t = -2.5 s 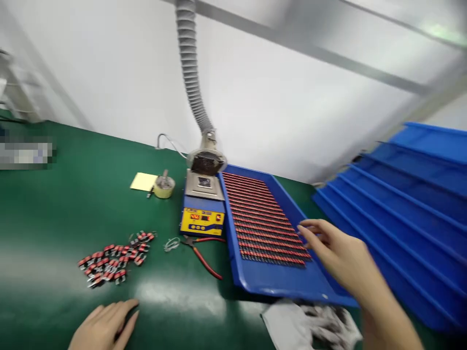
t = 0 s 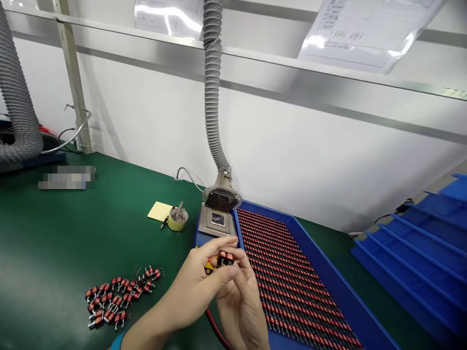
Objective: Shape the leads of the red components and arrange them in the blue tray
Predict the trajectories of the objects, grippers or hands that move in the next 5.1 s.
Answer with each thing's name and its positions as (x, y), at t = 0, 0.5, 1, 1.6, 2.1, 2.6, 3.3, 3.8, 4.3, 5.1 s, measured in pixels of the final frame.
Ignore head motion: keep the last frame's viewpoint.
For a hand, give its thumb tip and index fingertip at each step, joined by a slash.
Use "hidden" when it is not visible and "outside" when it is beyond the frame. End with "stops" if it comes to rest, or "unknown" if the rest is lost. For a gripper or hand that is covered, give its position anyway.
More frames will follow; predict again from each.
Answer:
red and black coil component with wire leads: (225, 259) (226, 286) (225, 283) (221, 284) (221, 276) (210, 272) (206, 269) (206, 269) hidden hidden
left hand: (235, 266)/(235, 236) (241, 307)/(243, 254) (235, 301)/(239, 250) (232, 304)/(237, 250) (228, 284)/(243, 260) (230, 270)/(225, 289) (229, 265)/(223, 284) (228, 265)/(224, 283) (229, 279)/(232, 297) (228, 276)/(235, 290)
right hand: (234, 260)/(235, 253) (256, 269)/(250, 281) (233, 276)/(230, 289) (230, 277)/(227, 283) (238, 271)/(233, 284) (229, 272)/(230, 279) (233, 275)/(233, 268) (234, 288)/(230, 289) (248, 273)/(240, 301) (239, 285)/(235, 280)

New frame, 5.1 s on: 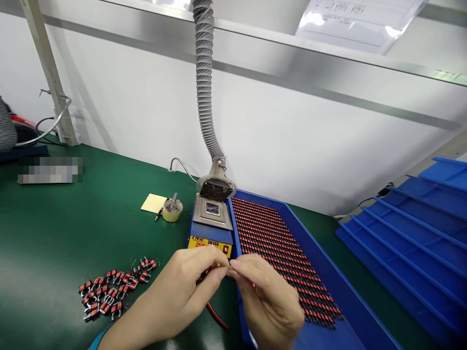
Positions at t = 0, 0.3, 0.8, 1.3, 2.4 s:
left hand: (222, 265)/(230, 278) (225, 271)/(231, 284) (226, 271)/(232, 284) (223, 270)/(232, 283) (228, 270)/(231, 288)
right hand: (234, 272)/(230, 268) (247, 260)/(241, 298) (235, 272)/(230, 276) (234, 272)/(229, 276) (232, 277)/(233, 276)

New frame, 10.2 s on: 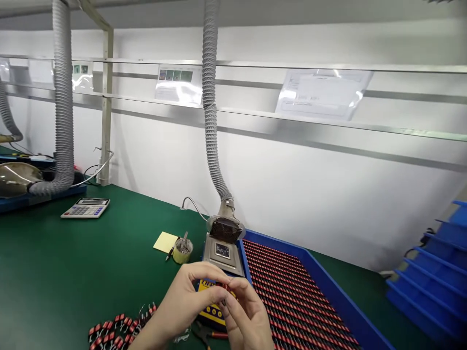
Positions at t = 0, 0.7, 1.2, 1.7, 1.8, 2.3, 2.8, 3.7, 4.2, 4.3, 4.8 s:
red and black coil component with wire leads: (225, 289) hidden hidden (219, 281) (223, 290) (223, 298) (223, 300) (210, 291) stops
left hand: (227, 290)/(232, 285) (227, 270)/(229, 266) unknown

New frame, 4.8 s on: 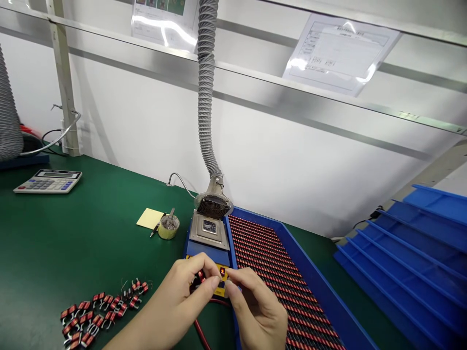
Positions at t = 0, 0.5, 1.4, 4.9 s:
red and black coil component with wire leads: (199, 278) (197, 276) (200, 287) (203, 287)
right hand: (227, 278)/(222, 273) (220, 287)/(219, 293) (233, 284)/(228, 278) unknown

